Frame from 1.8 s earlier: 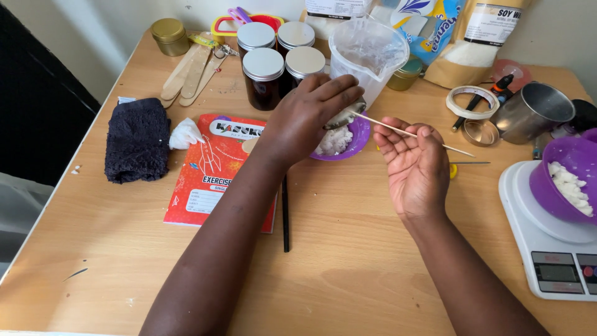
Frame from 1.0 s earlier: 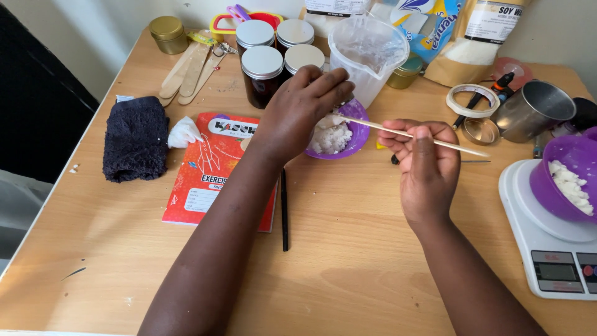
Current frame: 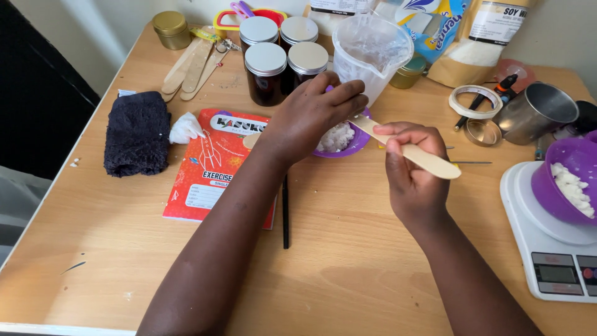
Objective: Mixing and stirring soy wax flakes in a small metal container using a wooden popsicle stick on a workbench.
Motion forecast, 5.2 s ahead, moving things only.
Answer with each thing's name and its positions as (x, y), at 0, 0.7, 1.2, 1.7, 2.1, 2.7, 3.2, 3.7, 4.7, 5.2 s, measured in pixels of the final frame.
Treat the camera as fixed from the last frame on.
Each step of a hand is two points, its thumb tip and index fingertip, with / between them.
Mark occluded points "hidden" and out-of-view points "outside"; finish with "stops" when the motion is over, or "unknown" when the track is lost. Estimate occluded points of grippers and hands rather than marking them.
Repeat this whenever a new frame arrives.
small metal tin of wax: (340, 108) (336, 113) (333, 108) (344, 108) (343, 101) (339, 89) (351, 104) (329, 80) (384, 215) (383, 220)
pale wooden popsicle stick: (401, 146) (401, 131) (382, 143) (384, 141) (385, 138) (405, 119) (405, 123) (413, 124) stops
left hand: (344, 98)/(361, 103) (338, 108)/(366, 100) (330, 104)/(357, 90) (335, 103)/(359, 86) (326, 107)/(353, 81) (342, 111)/(332, 63) (352, 130)/(347, 80) (331, 100)/(312, 55) (371, 217)/(358, 165) (275, 146)/(291, 111)
right hand: (393, 141)/(400, 143) (423, 117)/(408, 125) (398, 139)/(382, 145) (399, 141)/(382, 145) (406, 142)/(388, 145) (438, 130)/(421, 134) (435, 124)/(412, 122) (448, 127)/(421, 126) (453, 118)/(425, 116) (453, 118)/(424, 118)

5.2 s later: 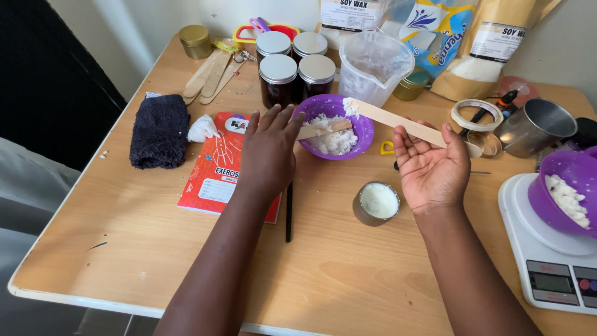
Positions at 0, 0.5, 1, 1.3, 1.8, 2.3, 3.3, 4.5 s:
pale wooden popsicle stick: (413, 128) (399, 135) (352, 151) (366, 147) (393, 133) (356, 146) (358, 144) (386, 129)
darker wooden popsicle stick: (306, 133) (306, 131) (305, 130) (304, 128) (299, 130) (307, 129) (294, 125) (303, 129)
left hand: (284, 146)/(300, 115) (289, 136)/(298, 133) (296, 133)/(304, 135) (292, 128)/(303, 131) (284, 131)/(294, 135) (284, 140)/(286, 137) (269, 132)/(265, 132) (283, 135)/(284, 130)
right hand: (448, 125)/(423, 125) (401, 143)/(400, 139) (361, 175)/(349, 175) (376, 165)/(359, 166) (393, 141)/(395, 136) (358, 170)/(353, 170) (361, 166)/(359, 173) (386, 138)/(391, 137)

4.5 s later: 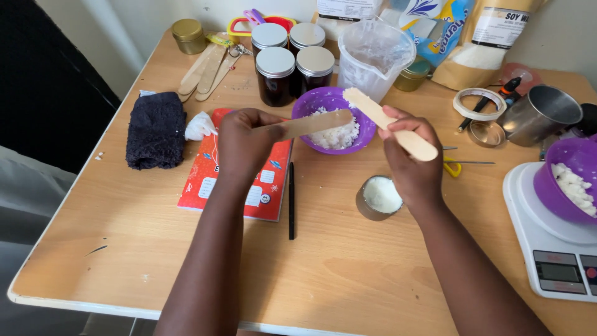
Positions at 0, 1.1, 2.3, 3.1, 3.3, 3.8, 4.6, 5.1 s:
pale wooden popsicle stick: (387, 122) (380, 128) (404, 133) (401, 120) (383, 125) (374, 129) (393, 126) (390, 133)
darker wooden popsicle stick: (301, 126) (312, 134) (304, 121) (321, 133) (323, 133) (318, 129) (313, 127) (303, 128)
left hand: (281, 132)/(281, 126) (305, 132)/(304, 133) (285, 121)/(283, 124) (309, 141)/(304, 139) (309, 142)/(305, 139) (300, 134)/(299, 134) (297, 131)/(293, 135) (291, 131)/(289, 133)
right hand: (388, 132)/(393, 131) (387, 135)/(388, 132) (413, 135)/(416, 131) (401, 128)/(403, 119) (386, 134)/(386, 129) (376, 144)/(373, 140) (396, 139)/(393, 135) (390, 143)/(389, 141)

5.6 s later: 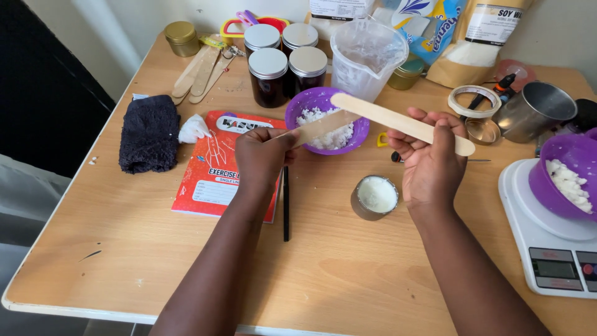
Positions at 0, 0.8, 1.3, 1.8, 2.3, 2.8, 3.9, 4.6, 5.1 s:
pale wooden popsicle stick: (401, 123) (390, 128) (397, 114) (362, 142) (371, 134) (389, 128) (413, 134) (416, 127) (460, 146)
darker wooden popsicle stick: (312, 130) (299, 129) (290, 120) (290, 119) (290, 118) (303, 132) (295, 126) (285, 126) (283, 127)
left hand: (297, 134)/(292, 137) (286, 131)/(284, 135) (283, 125)/(283, 125) (282, 126)/(288, 133) (284, 121)/(288, 130) (292, 135)/(299, 143) (285, 130)/(288, 139) (270, 109)/(258, 119) (325, 159)/(332, 168)
right hand: (442, 121)/(433, 118) (407, 128)/(409, 130) (410, 117)/(403, 105) (361, 149)/(359, 149) (376, 137)/(368, 136) (395, 125)/(388, 124) (428, 133)/(431, 129) (432, 126)/(441, 120) (516, 120)/(505, 117)

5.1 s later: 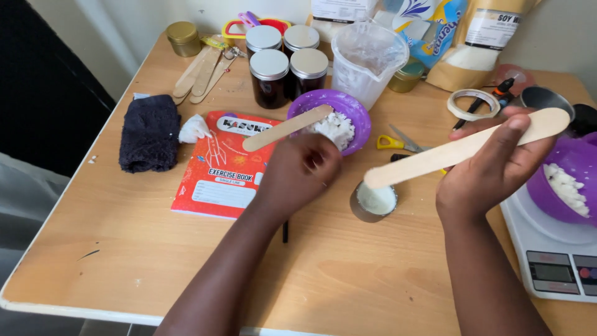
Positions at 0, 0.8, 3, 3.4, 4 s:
small metal tin of wax: (373, 201) (372, 199) (365, 202) (360, 200) (360, 199)
pale wooden popsicle stick: (466, 147) (408, 159) (397, 156) (392, 154) (392, 157)
left hand: (331, 158)/(337, 167) (369, 227)/(366, 182) (376, 196)/(372, 172) (370, 211)/(367, 169) (361, 230)/(371, 179)
right hand: (523, 123)/(512, 119) (435, 127)/(444, 120) unknown

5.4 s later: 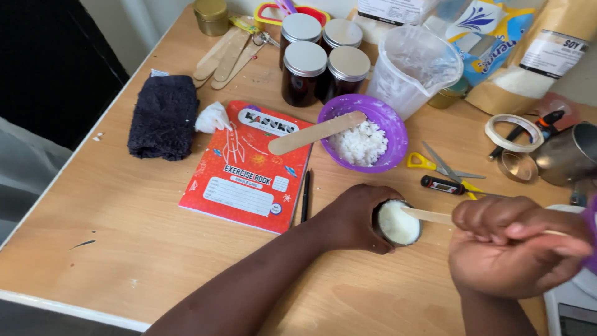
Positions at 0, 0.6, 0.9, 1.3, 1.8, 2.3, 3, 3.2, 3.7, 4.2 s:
pale wooden popsicle stick: (471, 222) (444, 228) (440, 223) (447, 203) (462, 189) (452, 187) (497, 227) (474, 231) (447, 219) (456, 195)
right hand: (577, 253)/(520, 231) (480, 266)/(467, 256) (474, 246)/(460, 241) (488, 195)/(470, 216) (533, 151)/(497, 172) (521, 141)/(491, 168) outside/(540, 228) (546, 256)/(511, 244) (491, 236)/(468, 235) (520, 177)/(484, 191)

